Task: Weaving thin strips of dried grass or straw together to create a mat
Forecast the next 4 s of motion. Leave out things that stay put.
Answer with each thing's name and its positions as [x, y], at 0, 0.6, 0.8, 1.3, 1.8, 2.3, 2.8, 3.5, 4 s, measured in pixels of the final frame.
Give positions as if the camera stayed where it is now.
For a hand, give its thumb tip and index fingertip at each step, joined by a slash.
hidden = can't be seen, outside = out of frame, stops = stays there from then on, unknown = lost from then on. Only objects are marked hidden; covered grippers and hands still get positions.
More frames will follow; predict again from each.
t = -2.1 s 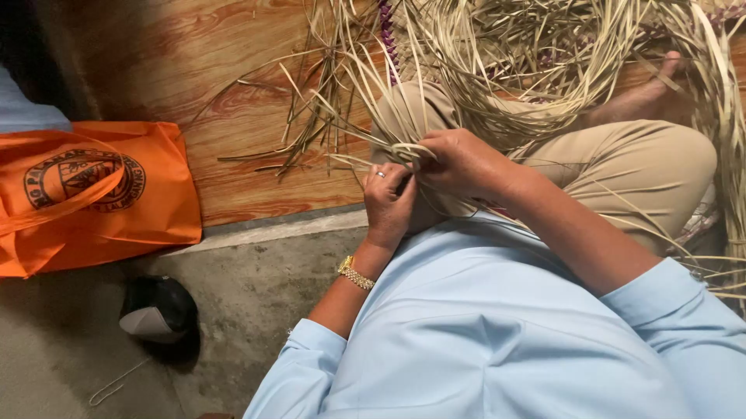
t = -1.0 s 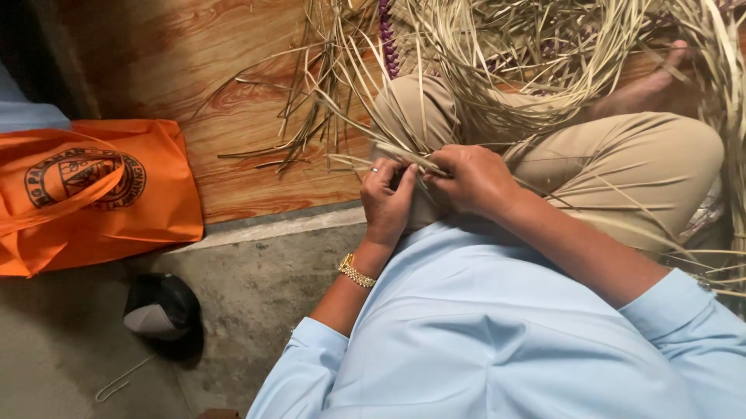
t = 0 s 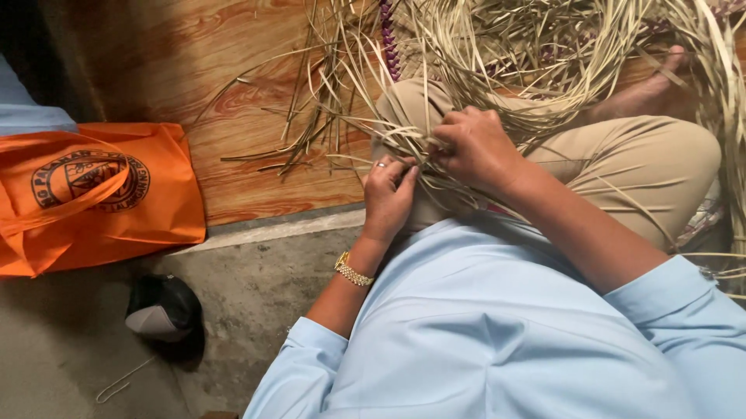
right hand: [439, 160]/[444, 147] [431, 170]/[435, 165] [435, 167]/[421, 161] [432, 164]/[410, 149] [417, 172]/[412, 158] [421, 159]/[427, 149] [446, 188]/[442, 173] [438, 176]/[453, 170] [419, 165]/[423, 166]

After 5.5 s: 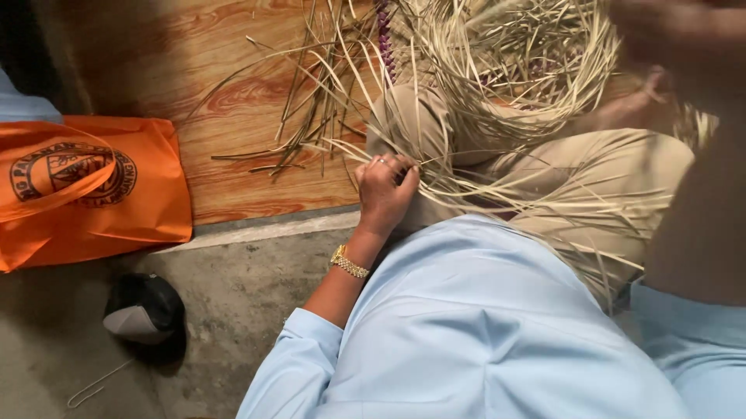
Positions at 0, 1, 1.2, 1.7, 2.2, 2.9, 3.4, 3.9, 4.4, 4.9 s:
partly woven bunch of straw strips: [427, 177] [413, 169] [419, 172] [433, 172] [440, 174] [432, 171] [429, 180] [424, 178] [426, 180] [443, 193]
left hand: [416, 169]/[416, 170] [411, 172]/[405, 176] [421, 173]/[412, 176] [374, 144]/[376, 147] [305, 170]/[291, 186] [416, 146]/[415, 149] [264, 94]/[269, 94] [403, 150]/[405, 146] [350, 144]/[357, 136] [427, 203]/[463, 146]
right hand: [618, 67]/[661, 26] [537, 173]/[543, 184] [528, 173]/[525, 170] [446, 186]/[446, 176] [459, 177]/[461, 175] [424, 152]/[423, 145] [424, 161]/[427, 167] [419, 167]/[430, 161] [421, 168]/[429, 163] [448, 207]/[455, 174]

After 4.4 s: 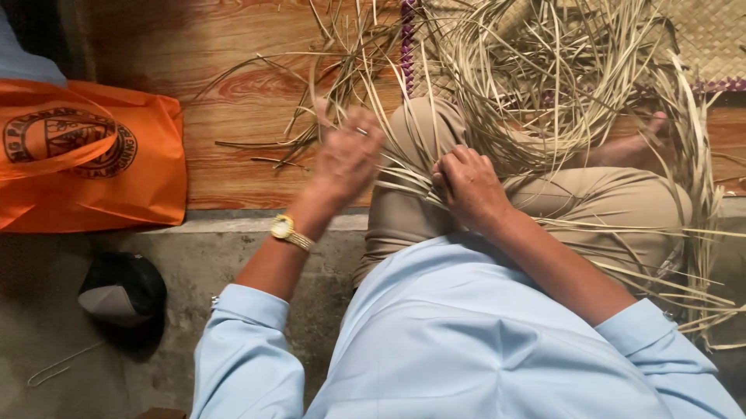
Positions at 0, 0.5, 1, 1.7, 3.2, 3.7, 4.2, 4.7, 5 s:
partly woven bunch of straw strips: [436, 190] [450, 204] [458, 199] [459, 201] [455, 205] stops
single thin straw strip: hidden hidden hidden [491, 93] [486, 213] [392, 162] [463, 194] [458, 186] [429, 172]
left hand: [368, 146]/[375, 139] [437, 212]/[482, 161] [436, 172]/[449, 178] [462, 225]/[476, 186] [475, 211]/[470, 215] [285, 121]/[288, 109] [455, 201]/[455, 195] [444, 200]/[436, 203] [353, 154]/[341, 161]
right hand: [433, 178]/[442, 173] [453, 219]/[463, 188] [704, 308]/[687, 291] [490, 103]/[489, 99] [505, 215]/[491, 217] [502, 216]/[500, 217] [475, 208]/[479, 207] [486, 200]/[481, 170] [504, 201]/[500, 192]

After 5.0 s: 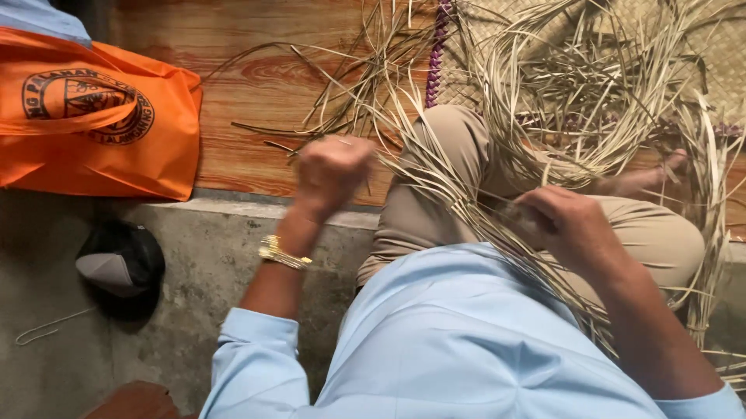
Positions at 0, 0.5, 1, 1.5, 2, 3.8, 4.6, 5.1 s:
single thin straw strip: [449, 180] [463, 211] [401, 159] [394, 162] [404, 148] [466, 159] [495, 170] [489, 180]
left hand: [375, 153]/[362, 159] [447, 199]/[472, 194] [326, 84]/[339, 72] [311, 77]/[324, 68] [317, 78]/[280, 75] [403, 181]/[409, 179] [424, 191]/[423, 197] [452, 189]/[458, 189]
right hand: [519, 219]/[517, 210] [447, 247]/[438, 243] [495, 239]/[492, 236] [501, 246]/[493, 243] [504, 216]/[496, 207] [658, 188]/[657, 166] [571, 150]/[570, 156] [534, 215]/[538, 167]

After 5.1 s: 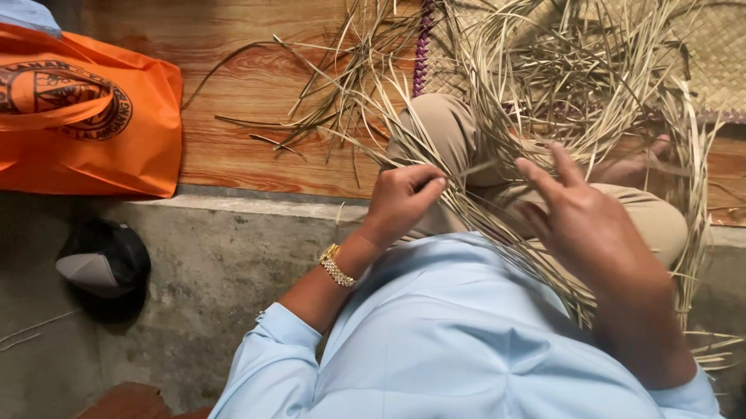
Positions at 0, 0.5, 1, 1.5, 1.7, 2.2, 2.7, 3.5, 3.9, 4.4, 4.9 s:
single thin straw strip: [478, 169] [470, 187] [452, 179] [460, 194] [431, 175] [417, 219] [395, 204] [424, 218] hidden hidden hidden
left hand: [440, 178]/[447, 178] [464, 176]/[469, 172] [367, 176]/[374, 171] [461, 184]/[464, 182] [417, 128]/[418, 130] [341, 101]/[345, 98] [278, 88]/[280, 85] [246, 69]/[236, 55] [481, 198]/[497, 201] [484, 195]/[503, 175] [424, 128]/[432, 130]
right hand: [523, 202]/[526, 155] [483, 204]/[481, 190] [491, 186]/[489, 184] [432, 242]/[433, 240] [449, 242]/[450, 244] [516, 275]/[508, 269] [539, 283]/[532, 276] [556, 261]/[550, 256] [529, 281]/[516, 266] [551, 289]/[536, 274] [585, 314]/[567, 290]

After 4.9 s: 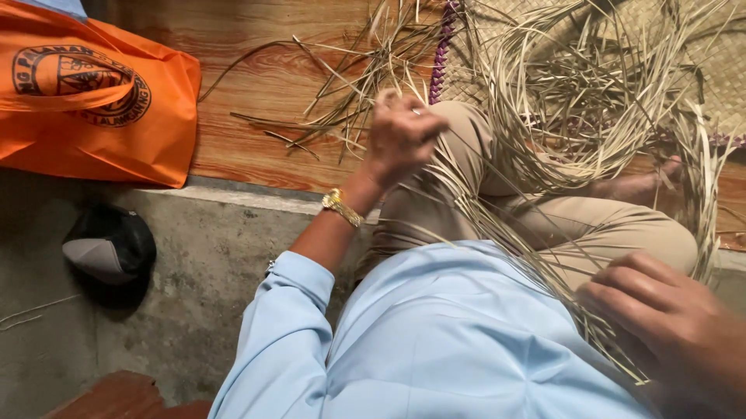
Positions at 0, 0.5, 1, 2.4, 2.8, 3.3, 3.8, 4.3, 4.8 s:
partly woven bunch of straw strips: [469, 205] [469, 205] [460, 193] [446, 179] [439, 175] [446, 178] [444, 177] [445, 177] [448, 182]
left hand: [441, 130]/[448, 132] [373, 84]/[396, 55] [435, 183]/[433, 182] [435, 179]/[430, 179] [428, 181]/[430, 179] [438, 183]/[433, 176] [435, 185]/[432, 180] stops
right hand: [595, 318]/[577, 294] [613, 227]/[602, 215] [476, 196]/[475, 187] [455, 178]/[458, 170] [448, 174]/[452, 166] [448, 173]/[453, 167] [449, 176]/[453, 168] [447, 178]/[452, 169] [601, 85]/[610, 88]

